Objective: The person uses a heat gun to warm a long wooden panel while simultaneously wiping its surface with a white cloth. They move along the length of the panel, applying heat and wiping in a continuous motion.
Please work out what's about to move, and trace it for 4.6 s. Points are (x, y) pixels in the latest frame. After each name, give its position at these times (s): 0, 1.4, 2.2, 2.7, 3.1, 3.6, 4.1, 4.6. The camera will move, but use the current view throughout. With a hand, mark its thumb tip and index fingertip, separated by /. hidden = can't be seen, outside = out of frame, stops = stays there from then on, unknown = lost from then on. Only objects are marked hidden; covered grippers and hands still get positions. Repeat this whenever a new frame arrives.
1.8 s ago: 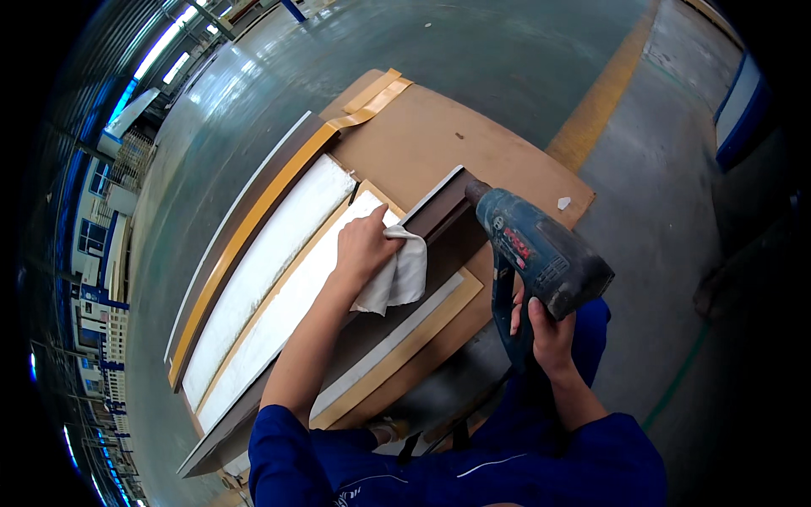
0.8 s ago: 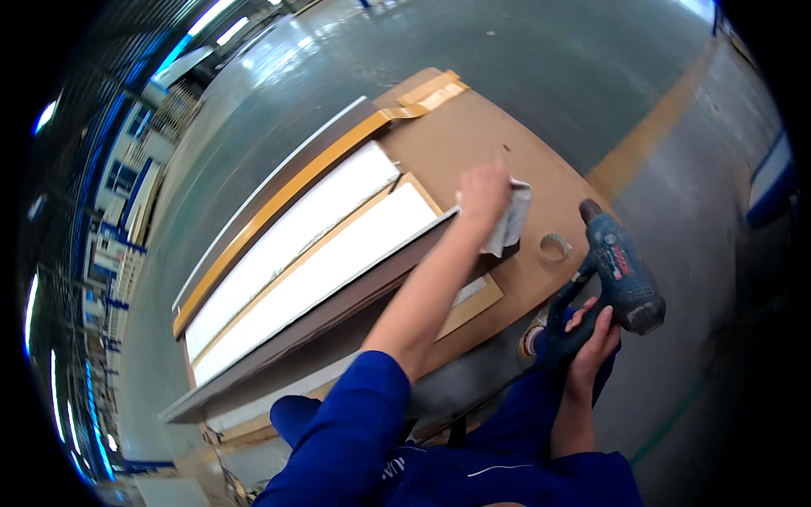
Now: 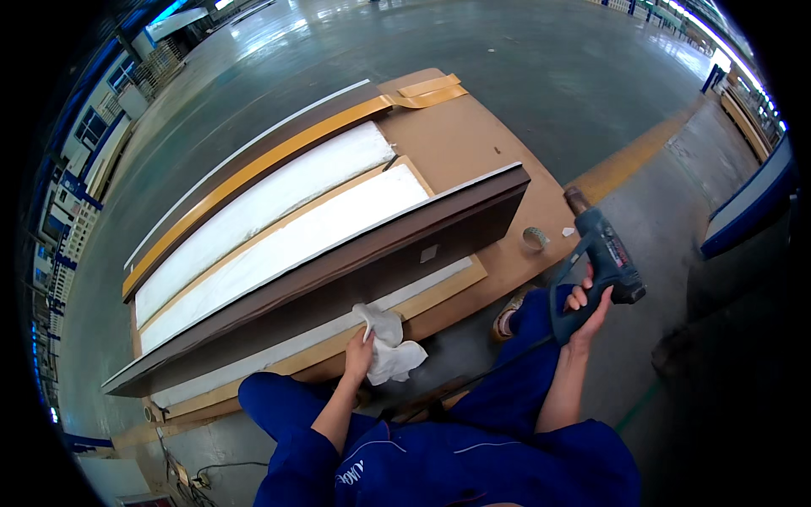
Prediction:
blue Bosch heat gun: (604, 257) (516, 265) (525, 266) (592, 280) (592, 277) (591, 276) (588, 272) (506, 267)
white cloth: (389, 345) (424, 323) (358, 325) (477, 201) (469, 171) (453, 211) (342, 265) (262, 309)
left hand: (371, 336)/(373, 329) (383, 334)/(396, 329) (337, 278)/(341, 270) (478, 177)/(477, 172) (504, 171)/(503, 171) (454, 191)/(445, 185) (343, 246)/(338, 238) (268, 288)/(267, 278)
right hand: (611, 287)/(590, 263) (523, 303)/(509, 296) (540, 304)/(521, 298) (591, 313)/(572, 293) (594, 312)/(569, 307) (592, 310)/(567, 305) (590, 309)/(565, 305) (518, 309)/(502, 310)

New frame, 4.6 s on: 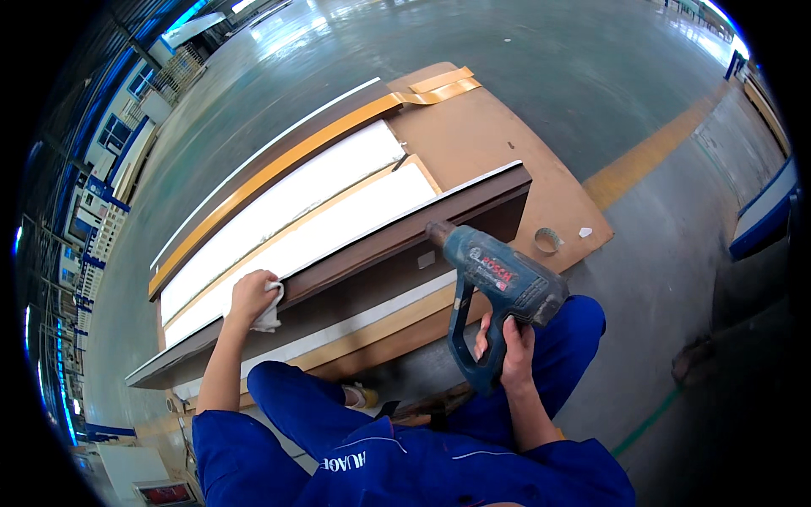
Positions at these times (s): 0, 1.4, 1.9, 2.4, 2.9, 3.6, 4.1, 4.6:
blue Bosch heat gun: (497, 274) (614, 176) (434, 169) (403, 152) (279, 254) (304, 331) (334, 402) (283, 410)
white cloth: (267, 311) (390, 350) (379, 370) (348, 363) (307, 369) (277, 373) stops
small flat wooden block: hidden (178, 399) (178, 399) (178, 399) (178, 399) (178, 399) (184, 391) (190, 440)
left hand: (276, 290)/(275, 281) (397, 319)/(397, 313) (377, 349)/(389, 343) (370, 358)/(373, 355) (323, 367)/(331, 365) (205, 401)/(209, 405) (203, 397)/(208, 402) (196, 454)/(199, 449)
right hand: (507, 318)/(492, 318) (645, 259)/(606, 216) (489, 250)/(449, 208) (434, 210)/(414, 185) (285, 314)/(300, 272) (199, 374)/(235, 326) (261, 392)/(319, 386) (297, 429)/(319, 401)

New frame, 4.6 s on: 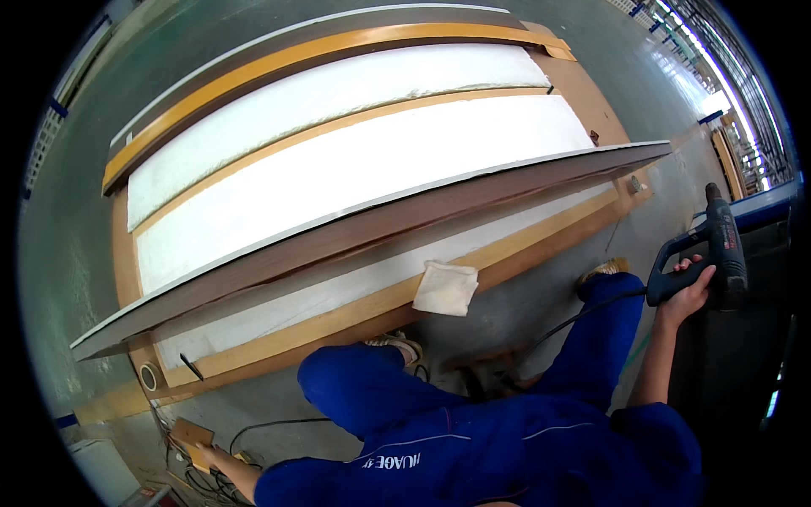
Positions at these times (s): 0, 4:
small flat wooden block: (191, 439) (366, 385)
left hand: (194, 454)/(193, 444) (300, 401)/(301, 403)

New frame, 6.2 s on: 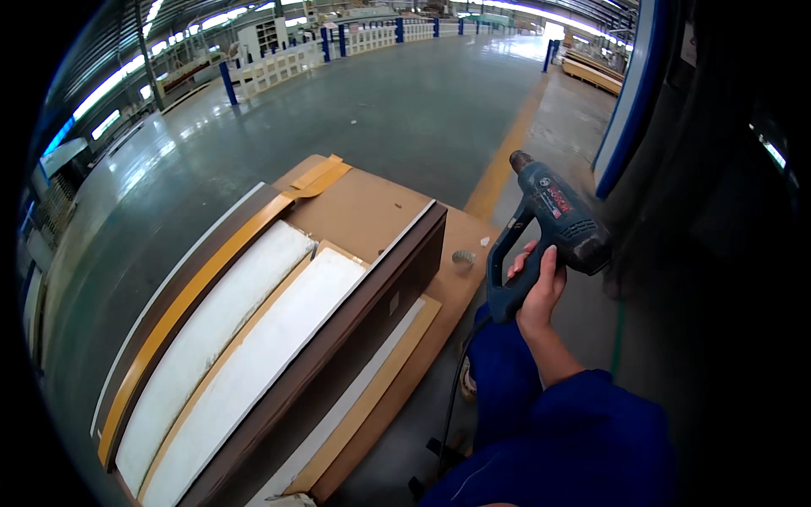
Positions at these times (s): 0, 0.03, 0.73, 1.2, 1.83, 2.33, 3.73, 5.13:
blue Bosch heat gun: (555, 215) (551, 217) (582, 253) (528, 260) (426, 330) (425, 325) (455, 317) (477, 291)
small flat wooden block: hidden hidden (377, 415) (514, 504) (294, 375) (309, 361) (319, 336) (336, 311)
left hand: (257, 495)/(244, 496) (257, 498)/(244, 499) (365, 438)/(359, 425) (514, 506)/(526, 477) (285, 394)/(283, 363) (301, 381)/(292, 352) (310, 350)/(311, 340) (334, 323)/(332, 311)
right hand: (557, 251)/(537, 249) (555, 250)/(536, 248) (582, 277)/(564, 276) (525, 297)/(522, 292) (446, 367)/(443, 363) (446, 363)/(441, 356) (471, 353)/(467, 347) (485, 326)/(484, 324)

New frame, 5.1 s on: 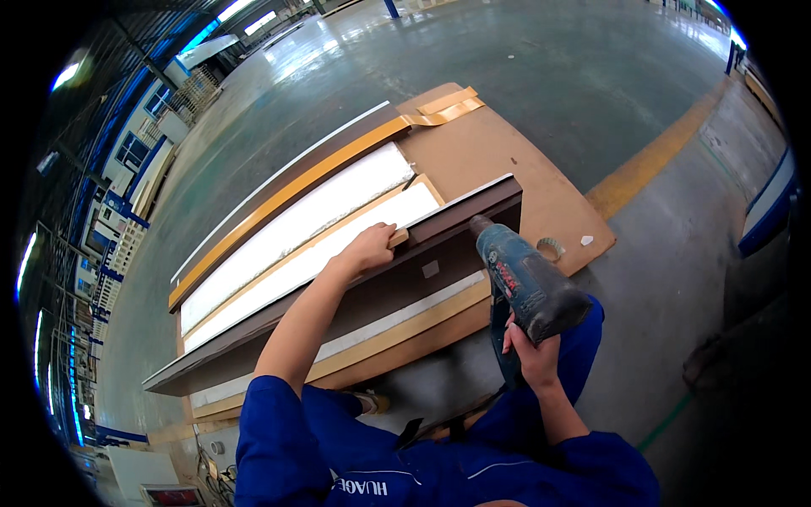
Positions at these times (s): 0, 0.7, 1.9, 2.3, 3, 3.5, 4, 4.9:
blue Bosch heat gun: (525, 279) (533, 277) (557, 262) (563, 262) (573, 257) (577, 259) (581, 262) (618, 293)
small flat wooden block: (398, 237) (433, 227) (459, 212) (459, 206) (486, 195) (496, 188) (496, 189) (485, 220)
left hand: (387, 250)/(392, 237) (416, 240)/(413, 236) (443, 228)/(440, 223) (455, 218)/(444, 214) (472, 209)/(469, 205) (488, 200)/(482, 197) (488, 197)/(484, 191) (512, 216)/(513, 189)
right hand: (511, 325)/(511, 322) (521, 322)/(522, 317) (540, 308)/(541, 299) (544, 306)/(545, 299) (553, 301)/(554, 288) (556, 304)/(558, 295) (558, 302)/(561, 294) (582, 336)/(580, 325)

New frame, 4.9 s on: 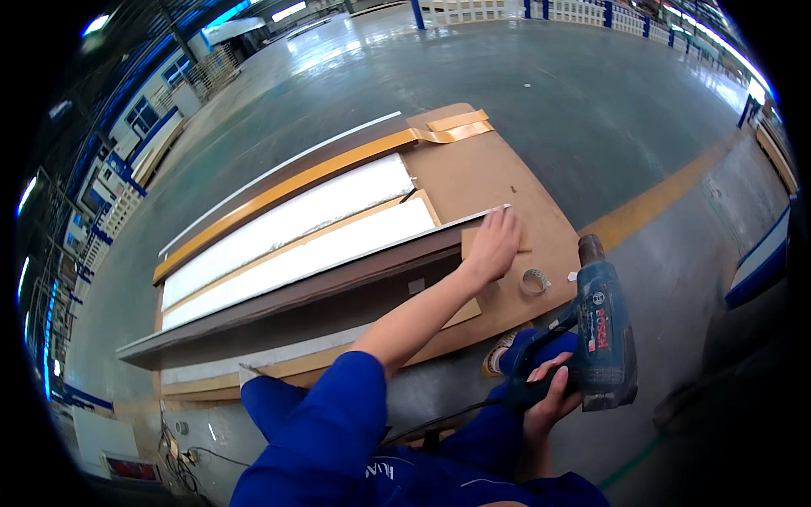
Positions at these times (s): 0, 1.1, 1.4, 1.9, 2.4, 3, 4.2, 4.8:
blue Bosch heat gun: (601, 332) (480, 369) (398, 363) (213, 414) (299, 395) (292, 365) (296, 370) (263, 375)
small flat wooden block: (482, 242) (414, 336) (366, 340) (366, 340) (403, 336) (361, 295) (355, 267) (323, 281)
left hand: (509, 243)/(514, 216) (421, 343)/(416, 322) (348, 419)/(350, 382) (239, 441)/(238, 413) (323, 432)/(327, 429) (315, 399)/(320, 399) (315, 403)/(312, 400) (270, 407)/(270, 406)
right hand: (559, 368)/(559, 358) (433, 423)/(448, 397) (375, 411)/(371, 397) (365, 371)/(355, 344) (417, 340)/(410, 324) (402, 292)/(384, 278) (384, 269)/(378, 258) (354, 284)/(347, 270)

